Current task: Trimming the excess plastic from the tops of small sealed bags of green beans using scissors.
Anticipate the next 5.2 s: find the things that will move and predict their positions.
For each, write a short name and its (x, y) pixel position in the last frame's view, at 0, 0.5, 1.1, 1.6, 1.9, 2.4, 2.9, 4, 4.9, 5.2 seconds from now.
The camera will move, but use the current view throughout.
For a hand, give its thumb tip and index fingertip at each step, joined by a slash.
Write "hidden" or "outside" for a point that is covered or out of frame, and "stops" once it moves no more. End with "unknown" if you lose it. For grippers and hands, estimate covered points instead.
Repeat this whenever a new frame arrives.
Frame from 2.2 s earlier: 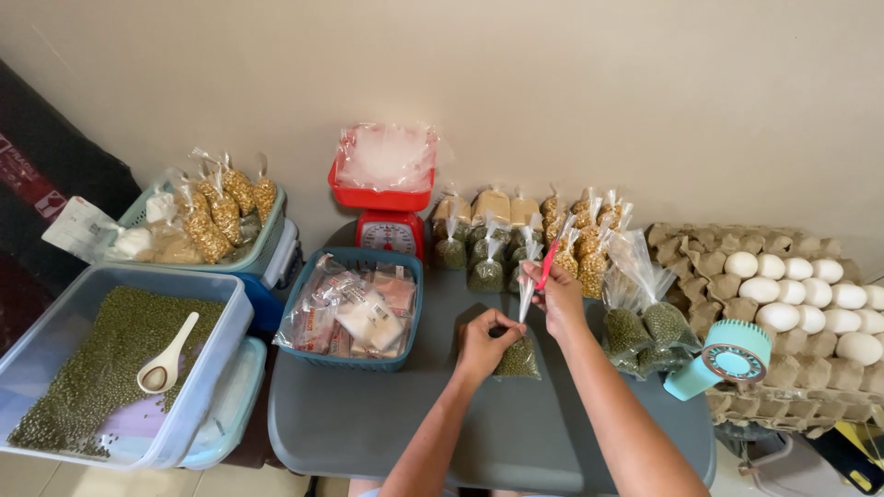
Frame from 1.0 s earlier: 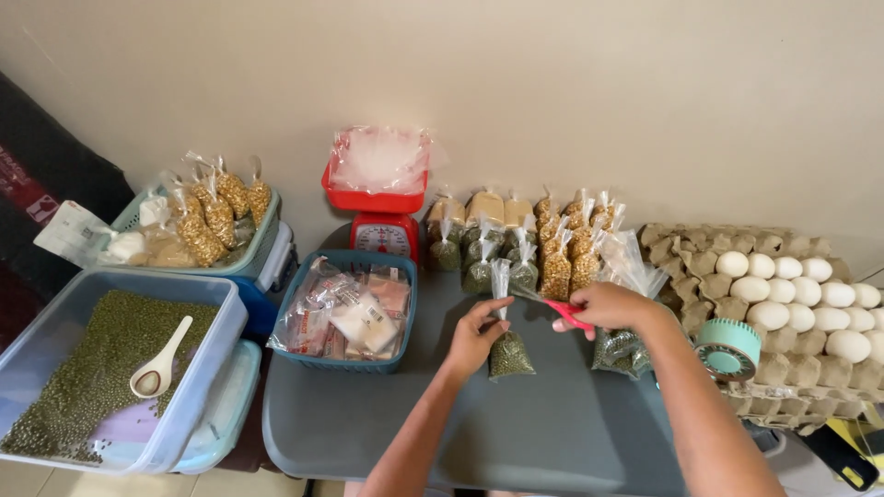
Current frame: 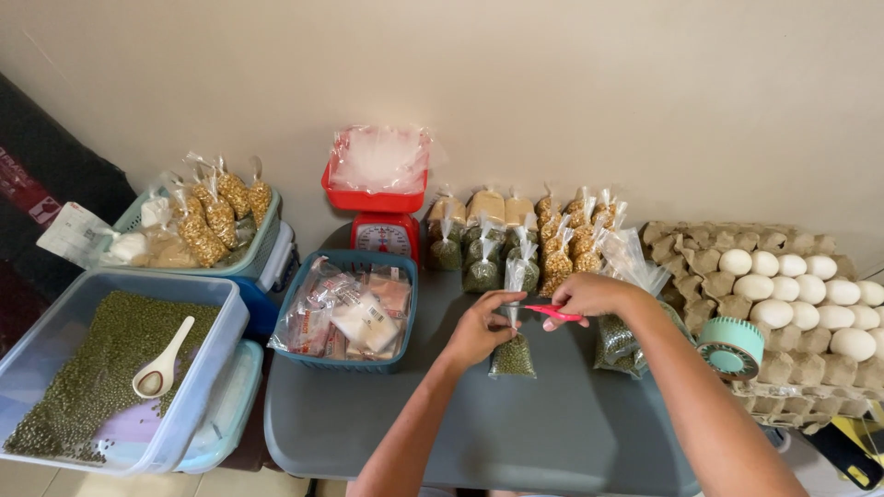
red-handled scissors: (548, 312) (549, 311) (548, 315) (524, 311) (534, 310) (522, 331) (519, 331) (526, 327) (539, 333) (533, 335)
small bag of green beans: (512, 353) (513, 354) (512, 354) (511, 349) (511, 348) (503, 347) (500, 345) (501, 345) (495, 334) (500, 334)
clear plastic offcut: hidden hidden (509, 272) (479, 259) (483, 260) (373, 136) (351, 135) (369, 132) hidden hidden
left hand: (514, 334)/(527, 293) (515, 333)/(526, 293) (513, 332)/(521, 286) (499, 319)/(494, 272) (498, 305)/(497, 283) (375, 160)/(354, 124) (378, 151)/(371, 162) (378, 139)/(371, 109) (501, 337)/(491, 314) (509, 343)/(493, 308)
right hand: (555, 328)/(562, 327) (552, 328)/(559, 327) (552, 330)/(556, 334) (527, 327)/(533, 320) (514, 308)/(525, 322) (503, 336)/(517, 336) (501, 334)/(515, 335) (511, 326)/(512, 326) (511, 341)/(524, 326) (505, 345)/(524, 335)

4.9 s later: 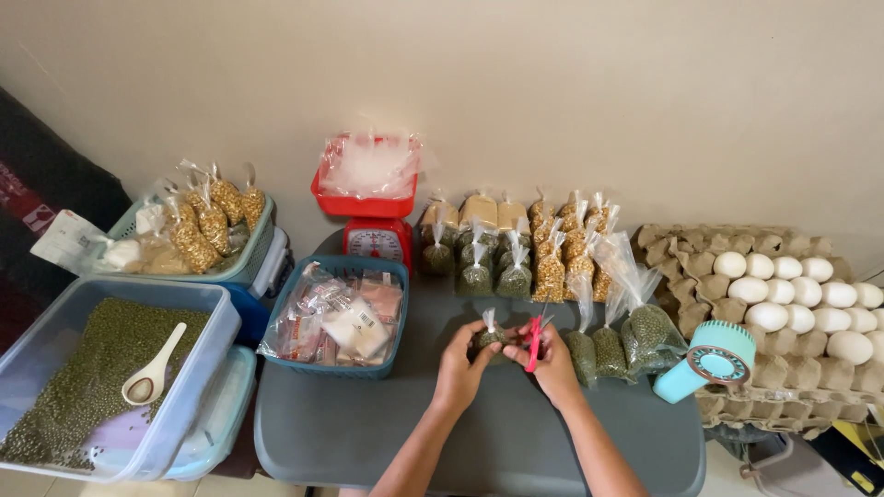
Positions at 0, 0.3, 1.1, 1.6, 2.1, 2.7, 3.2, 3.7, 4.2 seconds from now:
small bag of green beans: (490, 342) (495, 342) (485, 345) (480, 347) (487, 340) (456, 306) (440, 275) stops
left hand: (496, 345)/(486, 322) (504, 352)/(488, 316) (498, 345)/(483, 321) (515, 368)/(496, 325) (497, 329)/(460, 315) (465, 319)/(448, 299) (447, 272)/(429, 261) (439, 284)/(435, 275) (438, 283)/(435, 271)

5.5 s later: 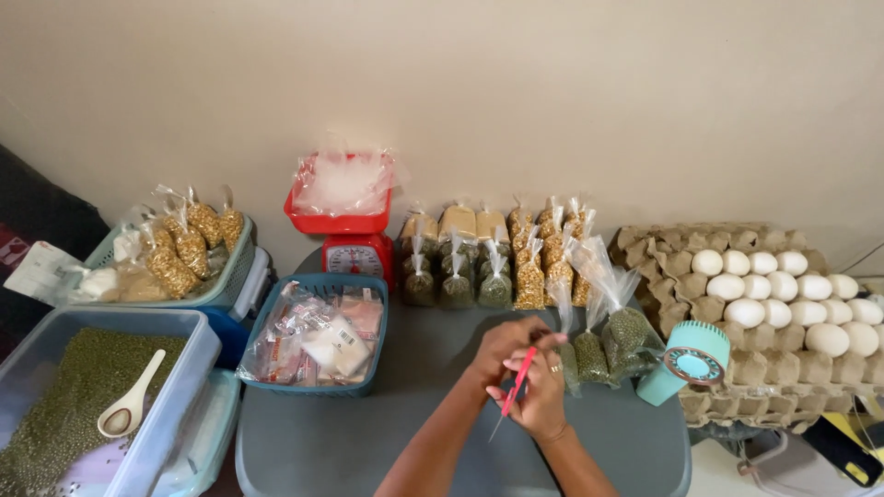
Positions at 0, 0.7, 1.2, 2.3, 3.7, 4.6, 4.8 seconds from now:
red-handled scissors: (515, 385) (543, 360) (513, 340) (485, 287) (513, 327) (506, 326) (504, 326)
small bag of green beans: (566, 362) (497, 346) (463, 354) (467, 366) (462, 369) stops
left hand: (560, 341)/(549, 339) (504, 360)/(500, 327) (480, 352)/(474, 330) (474, 341)/(474, 349) (458, 341)/(463, 309) (465, 350)/(479, 307) (465, 350)/(480, 308)
right hand: (487, 389)/(509, 362) (525, 354)/(533, 337) (491, 334)/(499, 325) (459, 291)/(475, 286) (513, 346)/(524, 346) (508, 345)/(514, 341) (511, 345)/(512, 341)

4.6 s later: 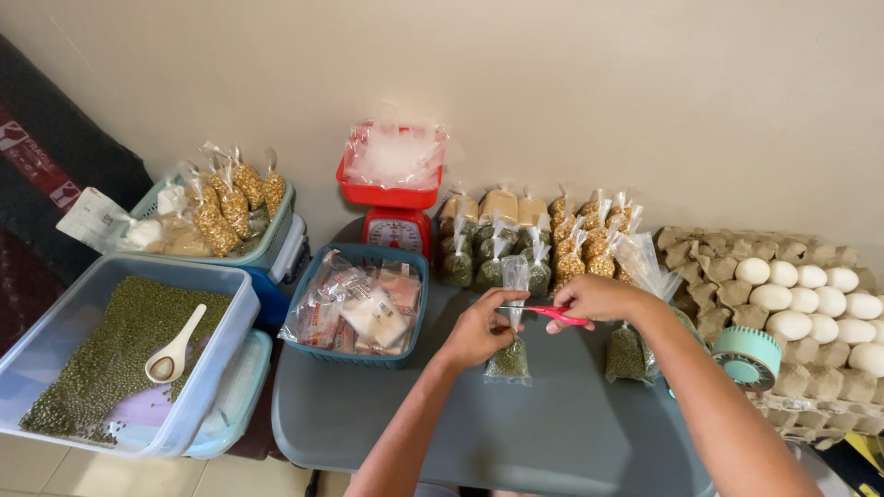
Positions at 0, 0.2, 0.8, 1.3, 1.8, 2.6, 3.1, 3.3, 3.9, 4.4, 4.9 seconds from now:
red-handled scissors: (552, 313) (551, 313) (553, 314) (548, 316) (537, 331) (531, 342) (531, 342) (530, 341) (530, 342) (538, 345) (563, 337)
small bag of green beans: (507, 358) (507, 357) (506, 357) (506, 359) (504, 356) (501, 351) (500, 349) (500, 349) (500, 350) (505, 355) (516, 336)
clear plastic offcut: hidden hidden hidden (516, 271) (494, 262) (400, 107) (379, 130) (372, 135) (374, 116) hidden hidden
left hand: (511, 333)/(529, 292) (510, 333)/(530, 293) (509, 332)/(529, 293) (513, 332)/(532, 290) (507, 322)/(510, 276) (399, 119)/(395, 108) (392, 147)/(383, 145) (379, 163)/(384, 172) (375, 113)/(372, 115) (523, 329)/(516, 311) (517, 350)/(522, 328)
right hand: (554, 333)/(559, 329) (557, 333)/(557, 329) (560, 331)/(559, 331) (554, 332)/(555, 333) (506, 354)/(525, 330) (502, 345)/(520, 339) (501, 343)/(520, 339) (500, 344)/(519, 339) (501, 346)/(519, 341) (508, 345)/(522, 333) (538, 332)/(548, 330)

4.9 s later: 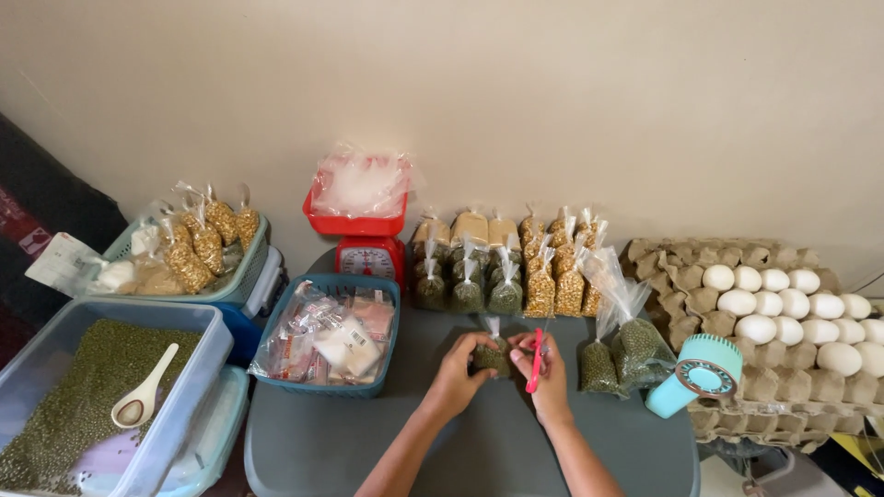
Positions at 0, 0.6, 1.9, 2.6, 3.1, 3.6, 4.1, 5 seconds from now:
red-handled scissors: (536, 356) (562, 350) (553, 349) (529, 351) (526, 352) (524, 370) (531, 349) (496, 303)
small bag of green beans: (492, 358) (507, 320) stops
small bag of green beans: (639, 342) (639, 342) (639, 342) (645, 335) (636, 334) (554, 321) (476, 371) (482, 390)
left hand: (492, 372)/(495, 350) (508, 328)/(514, 314) (517, 331)/(511, 326) (655, 334)/(633, 309) (646, 329)/(616, 312) (560, 318)/(546, 290) (484, 369)/(474, 343) (486, 360)/(484, 361)
right hand: (511, 353)/(521, 350) (540, 343)/(541, 344) (532, 339)/(537, 344) (503, 347)/(512, 347) (503, 347)/(511, 347) (519, 359)/(522, 354) (510, 341)/(513, 332) (470, 306)/(476, 309)

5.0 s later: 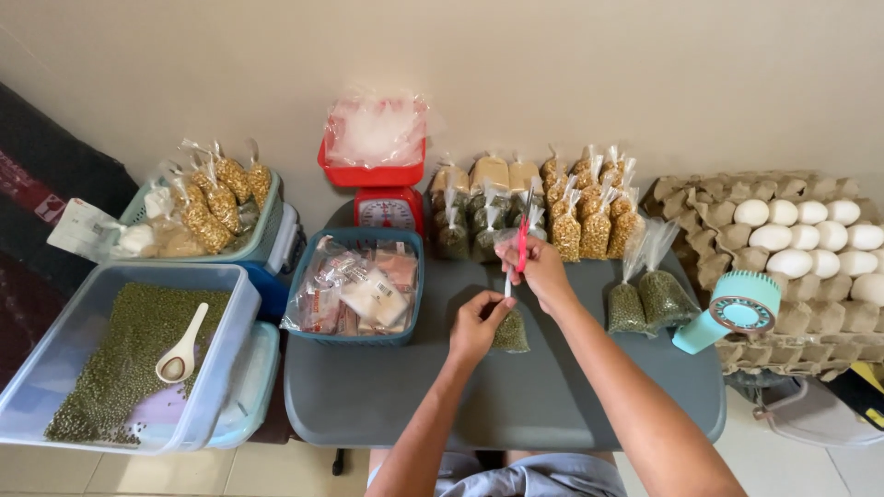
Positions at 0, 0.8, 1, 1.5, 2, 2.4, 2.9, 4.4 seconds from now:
red-handled scissors: (522, 244) (515, 232) (509, 219) (512, 220) (565, 268) (543, 288) (532, 281) (542, 287)
left hand: (512, 302)/(509, 302) (509, 304)/(507, 310) (508, 303)/(505, 307) (503, 301)/(490, 286) (494, 300)/(506, 271) (497, 307)/(505, 261) (496, 307)/(508, 262) (493, 298)/(497, 251)
right hand: (495, 249)/(501, 252) (491, 245)/(497, 246) (485, 233)/(490, 231) (490, 233)/(493, 220) (567, 289)/(573, 284) (547, 305)/(548, 298) (539, 299)/(539, 293) (540, 319)/(547, 299)

